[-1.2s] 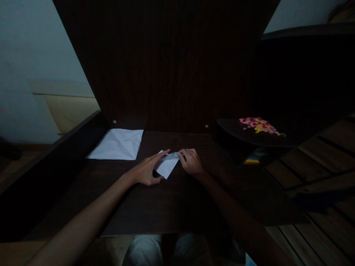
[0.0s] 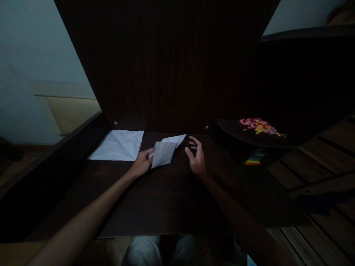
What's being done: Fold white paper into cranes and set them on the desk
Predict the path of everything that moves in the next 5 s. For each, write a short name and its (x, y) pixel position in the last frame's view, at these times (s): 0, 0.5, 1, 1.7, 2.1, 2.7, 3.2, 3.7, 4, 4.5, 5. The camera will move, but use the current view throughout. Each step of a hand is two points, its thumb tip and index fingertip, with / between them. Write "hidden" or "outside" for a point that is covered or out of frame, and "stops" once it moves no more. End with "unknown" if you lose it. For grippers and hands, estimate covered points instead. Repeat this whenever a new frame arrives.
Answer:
folded white origami paper: (166, 151) (169, 158) (171, 163) (168, 172) (170, 177) (170, 178) (170, 173) (173, 160) stops
right hand: (187, 149)/(191, 138) (178, 154)/(183, 143) (178, 157)/(185, 142) (174, 165)/(176, 145) (174, 163)/(173, 157) (172, 165)/(173, 155) (173, 163)/(173, 153) (178, 155)/(183, 151) (178, 154)/(181, 152) (180, 154)/(180, 152) (182, 151)/(178, 151)

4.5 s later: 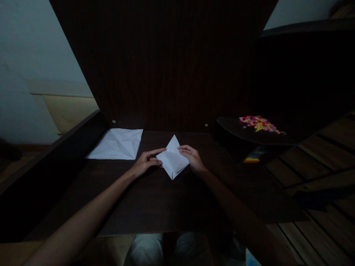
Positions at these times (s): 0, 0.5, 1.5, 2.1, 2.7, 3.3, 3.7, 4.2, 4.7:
folded white origami paper: (173, 158) (173, 156) (177, 156) (175, 158) (171, 159) (167, 159) (169, 160) (166, 165) (168, 173)
left hand: (162, 163)/(165, 149) (163, 155)/(165, 148) (163, 157)/(166, 153) (164, 158)/(164, 150) (164, 158)/(164, 151) (162, 156)/(159, 151) (164, 161)/(164, 153) (168, 166)/(166, 156) (169, 175)/(171, 163)
right hand: (180, 152)/(180, 150) (181, 149)/(178, 150) (177, 156)/(178, 152) (175, 160)/(175, 154) (176, 158)/(172, 153) (176, 157)/(172, 153) (173, 158)/(173, 147) (170, 162)/(169, 162) (175, 154)/(176, 157)

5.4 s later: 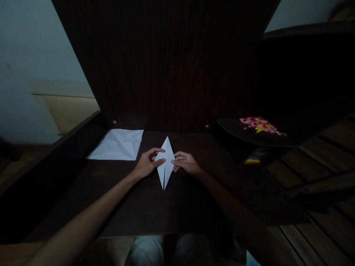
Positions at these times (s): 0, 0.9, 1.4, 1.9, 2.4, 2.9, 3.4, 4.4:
left hand: (165, 161)/(164, 153) (165, 163)/(167, 160) (167, 170)/(170, 160) (165, 170)/(171, 160) (163, 164)/(163, 156) (163, 165)/(166, 155) (163, 166)/(168, 156) (164, 167)/(169, 164)
right hand: (172, 162)/(174, 159) (174, 162)/(173, 159) (175, 161)/(171, 157) (174, 163)/(170, 154) (171, 166)/(169, 155) (170, 167)/(168, 156) (170, 166)/(169, 153) (173, 165)/(167, 156)

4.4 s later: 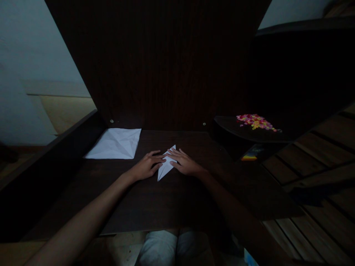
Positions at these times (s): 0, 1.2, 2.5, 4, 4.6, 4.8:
left hand: (162, 165)/(167, 162) (163, 171)/(167, 162) (163, 166)/(167, 161) (164, 174)/(168, 160) (163, 163)/(166, 160) (163, 159)/(163, 159)
right hand: (171, 163)/(165, 154) (170, 163)/(166, 158) (170, 165)/(166, 159) (173, 160)/(169, 159) (174, 156)/(170, 156) (179, 151)/(177, 146)

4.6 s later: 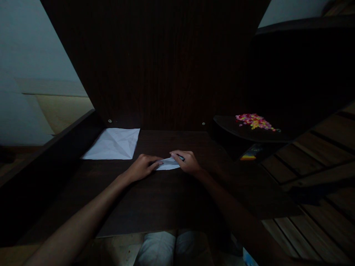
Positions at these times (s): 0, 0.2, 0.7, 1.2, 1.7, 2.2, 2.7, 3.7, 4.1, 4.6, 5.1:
folded white origami paper: (168, 163) (166, 159) (168, 160) (167, 164) (165, 164) (165, 162) (169, 165) (168, 169) (170, 167) (176, 163) (172, 174)
left hand: (162, 164)/(165, 161) (162, 160)/(162, 160) (164, 160)/(165, 162) (167, 168)/(166, 168) (166, 167)/(166, 167) (167, 166)/(166, 164) (163, 156)/(165, 166) (167, 168)/(166, 172) (168, 169)/(168, 173) (166, 169)/(171, 167) (171, 171)/(169, 175)
right hand: (173, 156)/(169, 156) (178, 151)/(176, 146) (170, 156)/(171, 155) (169, 157)/(170, 157) (170, 159)/(170, 153) (167, 162)/(167, 159) (170, 163)/(168, 159) (169, 160)/(169, 156) (171, 157)/(173, 158) (178, 150)/(179, 151) (170, 163)/(171, 163)

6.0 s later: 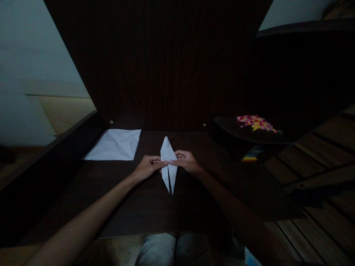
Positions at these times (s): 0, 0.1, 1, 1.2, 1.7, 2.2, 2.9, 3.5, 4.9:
left hand: (169, 164)/(168, 166) (169, 165)/(169, 165) (166, 162)/(168, 160) (167, 162)/(168, 160) (169, 165)/(171, 164) (170, 171)/(170, 170) (168, 165)/(168, 164) (165, 161)/(164, 161) (166, 159)/(167, 163)
right hand: (170, 165)/(172, 159) (170, 166)/(171, 159) (174, 161)/(171, 158) (173, 162)/(170, 158) (169, 163)/(172, 162) (170, 159)/(172, 160) (168, 163)/(171, 168) (167, 166)/(170, 169) (168, 160)/(171, 165)

